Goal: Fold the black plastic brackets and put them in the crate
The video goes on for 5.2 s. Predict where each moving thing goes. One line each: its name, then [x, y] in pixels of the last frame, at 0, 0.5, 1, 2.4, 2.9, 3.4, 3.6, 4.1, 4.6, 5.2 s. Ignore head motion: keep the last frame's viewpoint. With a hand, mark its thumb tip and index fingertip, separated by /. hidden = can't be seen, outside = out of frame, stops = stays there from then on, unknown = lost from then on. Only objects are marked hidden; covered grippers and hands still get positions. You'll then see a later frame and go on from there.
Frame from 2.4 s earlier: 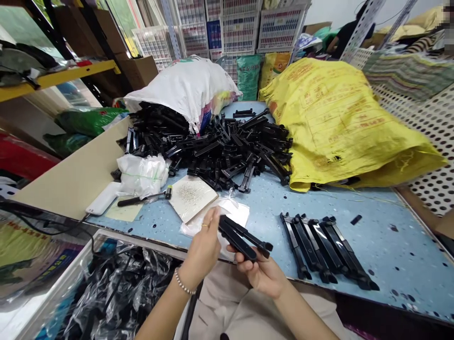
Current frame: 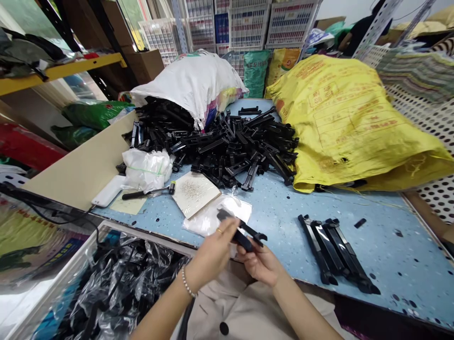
black plastic folding bracket: [320, 248] [320, 248] [301, 243] [235, 227] hidden hidden hidden hidden hidden hidden
black plastic folding bracket: [348, 254] [348, 254] [348, 254] [348, 254] [348, 254] [327, 237] [295, 231] [287, 226] [268, 234] [244, 235]
clear plastic bag: [223, 217] [134, 294] hidden hidden hidden hidden hidden hidden hidden hidden
left hand: [224, 246]/[241, 221] [173, 304]/[182, 291] [197, 260]/[195, 270] [236, 259]/[252, 236] unknown
right hand: [246, 239]/[238, 246] [277, 251]/[268, 236] [312, 253]/[308, 236] [242, 239]/[240, 242] [310, 236]/[306, 224] [304, 240]/[299, 236] [289, 247]/[300, 259] [293, 238]/[295, 242] [272, 246]/[267, 247] [246, 245]/[241, 249]

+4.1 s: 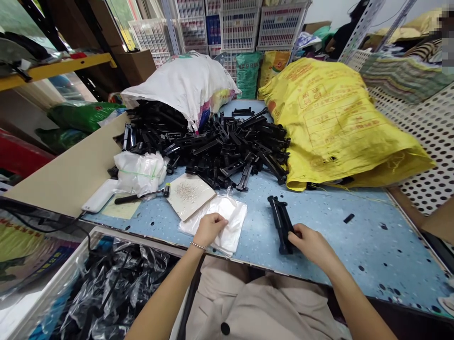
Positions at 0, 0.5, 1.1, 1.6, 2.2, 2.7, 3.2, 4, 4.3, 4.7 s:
black plastic folding bracket: [281, 225] [262, 233] [239, 235] [195, 249] hidden hidden hidden hidden hidden hidden
black plastic folding bracket: hidden hidden hidden hidden hidden [251, 167] [295, 218] [300, 227] [316, 228] [316, 228]
black plastic folding bracket: hidden hidden hidden hidden hidden hidden hidden [288, 156] [282, 159] [296, 195]
clear plastic bag: [223, 220] [222, 220] [222, 222] [199, 238] hidden hidden hidden hidden hidden hidden
left hand: [227, 223]/[223, 228] [226, 224]/[221, 221] [213, 228]/[225, 212] [211, 279]/[224, 265] unknown
right hand: [287, 236]/[289, 240] [267, 244]/[262, 246] [242, 245]/[237, 249] [223, 270]/[215, 263] [231, 259]/[226, 257] [245, 180]/[249, 175] [283, 215]/[279, 217] [278, 183]/[276, 181] [279, 182]/[275, 174] [287, 197]/[283, 197]

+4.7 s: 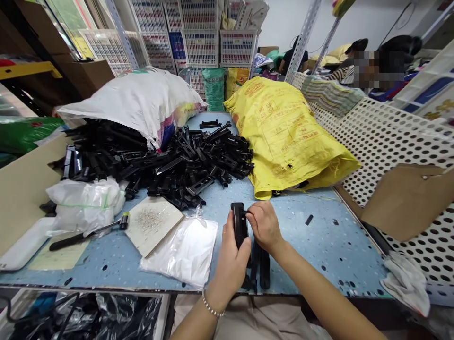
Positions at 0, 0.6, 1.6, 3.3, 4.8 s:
black plastic folding bracket: [240, 229] [220, 225] [283, 242] stops
black plastic folding bracket: hidden hidden [234, 229] hidden [250, 263]
black plastic folding bracket: hidden hidden hidden [240, 237] [249, 249]
left hand: [245, 237]/[232, 211] [222, 223]/[219, 212] [241, 220]/[235, 207] [247, 238]/[234, 216] [234, 225]/[226, 211]
right hand: [249, 214]/[247, 213] [235, 233]/[240, 242] [257, 219]/[251, 216] [253, 226]/[250, 216] [253, 202]/[252, 199]

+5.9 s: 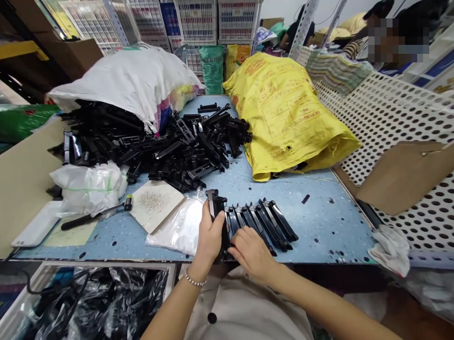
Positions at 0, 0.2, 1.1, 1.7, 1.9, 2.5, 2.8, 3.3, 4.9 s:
black plastic folding bracket: [235, 222] [235, 222] [235, 222] [235, 222] [235, 222] [235, 222] [235, 222] [235, 222] [243, 228]
black plastic folding bracket: [218, 222] [211, 222] [219, 227] [231, 206] [221, 198] [213, 192] [211, 197] [216, 240] hidden
left hand: [221, 211]/[216, 196] [218, 212]/[211, 200] [209, 218]/[208, 210] [201, 228]/[197, 234] [200, 227]/[197, 233] [199, 228]/[199, 231] [175, 232]/[186, 231] [182, 234]/[188, 209] [164, 302]/[160, 319]
right hand: [230, 251]/[231, 250] [246, 239]/[245, 231] [229, 254]/[227, 233] [236, 222]/[230, 222] [227, 211]/[220, 214] [219, 204]/[213, 207] [214, 209]/[211, 212] [229, 246]/[215, 265] [254, 235]/[255, 225]

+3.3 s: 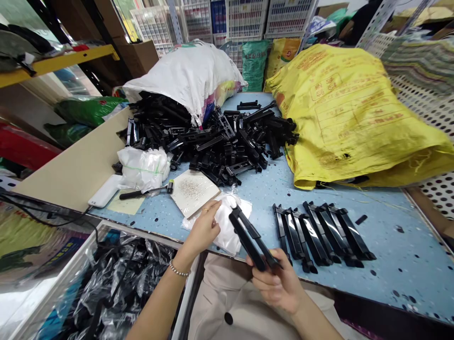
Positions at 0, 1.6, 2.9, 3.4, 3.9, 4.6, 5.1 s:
black plastic folding bracket: [290, 236] [284, 232] [262, 199] [261, 199] [255, 200] [244, 228] hidden
left hand: [215, 226]/[224, 203] [193, 285]/[189, 299] [237, 230]/[235, 229] [233, 224]/[228, 233] [227, 224]/[227, 227] [232, 248]/[249, 227] unknown
right hand: [267, 250]/[251, 265] [290, 245]/[291, 235] [262, 215]/[261, 214] [263, 214]/[261, 214] [253, 215]/[252, 215] [248, 242]/[243, 245] [294, 245]/[287, 234]

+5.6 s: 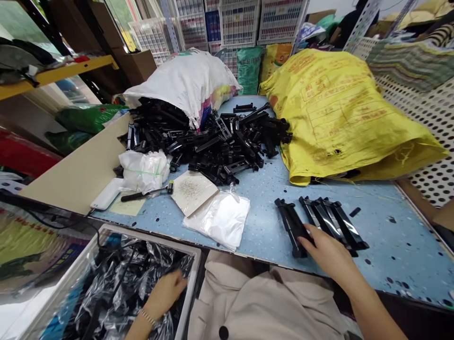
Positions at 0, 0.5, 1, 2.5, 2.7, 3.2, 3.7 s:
black plastic folding bracket: [322, 220] [322, 220] [322, 220] [308, 220] [292, 219] [257, 202] [243, 194]
black plastic folding bracket: [294, 227] [269, 204] [246, 191] hidden hidden hidden hidden
left hand: [199, 264]/[197, 275] [231, 218]/[229, 224] [214, 218]/[225, 213] unknown
right hand: [300, 239]/[300, 227] [274, 222]/[271, 217] [250, 211]/[250, 212] [319, 232]/[319, 225] [300, 230]/[299, 222] [261, 218]/[259, 218] [245, 209]/[245, 210]

